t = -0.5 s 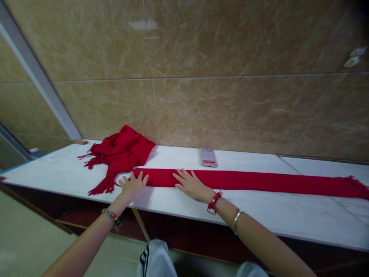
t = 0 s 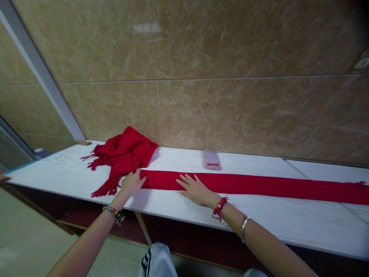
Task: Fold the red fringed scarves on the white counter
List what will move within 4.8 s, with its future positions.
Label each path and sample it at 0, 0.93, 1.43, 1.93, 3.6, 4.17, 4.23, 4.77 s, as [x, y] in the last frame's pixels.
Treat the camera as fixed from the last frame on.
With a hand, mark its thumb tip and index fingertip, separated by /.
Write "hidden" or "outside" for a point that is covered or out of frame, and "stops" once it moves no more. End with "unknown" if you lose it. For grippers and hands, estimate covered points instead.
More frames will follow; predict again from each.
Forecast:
red fringed scarf folded into a long strip: [236, 183] [229, 183] [232, 182] [267, 183] [273, 170] [194, 135] [198, 139] [217, 172]
left hand: [145, 176]/[140, 171] [150, 165]/[149, 159] [169, 156]/[168, 151] [206, 171]/[201, 152] [231, 159]/[230, 153] [161, 110]/[158, 112] [174, 119]/[169, 120] [206, 162]/[201, 164]
right hand: [179, 192]/[176, 180] [244, 179]/[240, 174] [230, 167]/[227, 165] [207, 166]/[208, 168] [339, 156]/[335, 158] [249, 145]/[244, 142] [256, 148]/[250, 146] [304, 175]/[300, 176]

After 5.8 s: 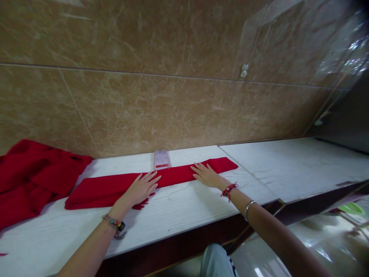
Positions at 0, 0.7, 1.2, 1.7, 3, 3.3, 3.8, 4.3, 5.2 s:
red fringed scarf folded into a long strip: [170, 176] [165, 177] [154, 179] [162, 180] [169, 178] [162, 181] [149, 184] [149, 185] [143, 185]
left hand: [156, 185]/[161, 177] [148, 183]/[146, 173] [145, 182]/[144, 175] [90, 194]/[83, 185] [77, 195]/[76, 188] [3, 211]/[14, 192] outside unknown
right hand: [194, 176]/[189, 168] [225, 164]/[222, 161] [163, 184]/[160, 173] [159, 190]/[155, 180] [159, 191]/[155, 181] [160, 191]/[155, 181] [160, 191]/[155, 182] [160, 191]/[155, 182] [187, 171]/[183, 165]

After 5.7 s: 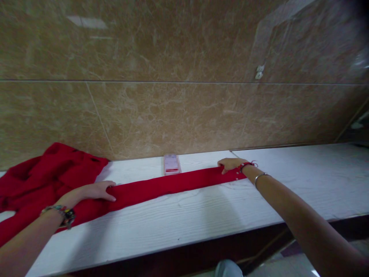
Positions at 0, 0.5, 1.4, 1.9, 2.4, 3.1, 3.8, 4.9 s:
red fringed scarf folded into a long strip: [156, 187] [161, 184] [183, 178] [184, 178] [185, 179] [182, 184] [182, 185] [196, 182]
right hand: [224, 174]/[220, 170] [245, 167]/[243, 168] [189, 182]/[186, 173] [249, 170]/[241, 167] [267, 168]/[261, 165] [188, 190]/[182, 180] [193, 193]/[187, 183] [208, 189]/[201, 179]

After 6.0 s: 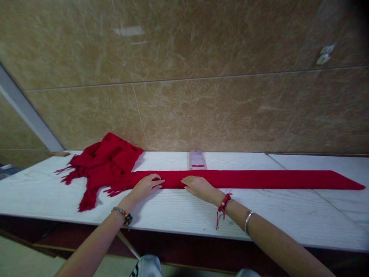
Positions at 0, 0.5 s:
left hand: [161, 185]/[165, 182] [136, 184]/[146, 181]

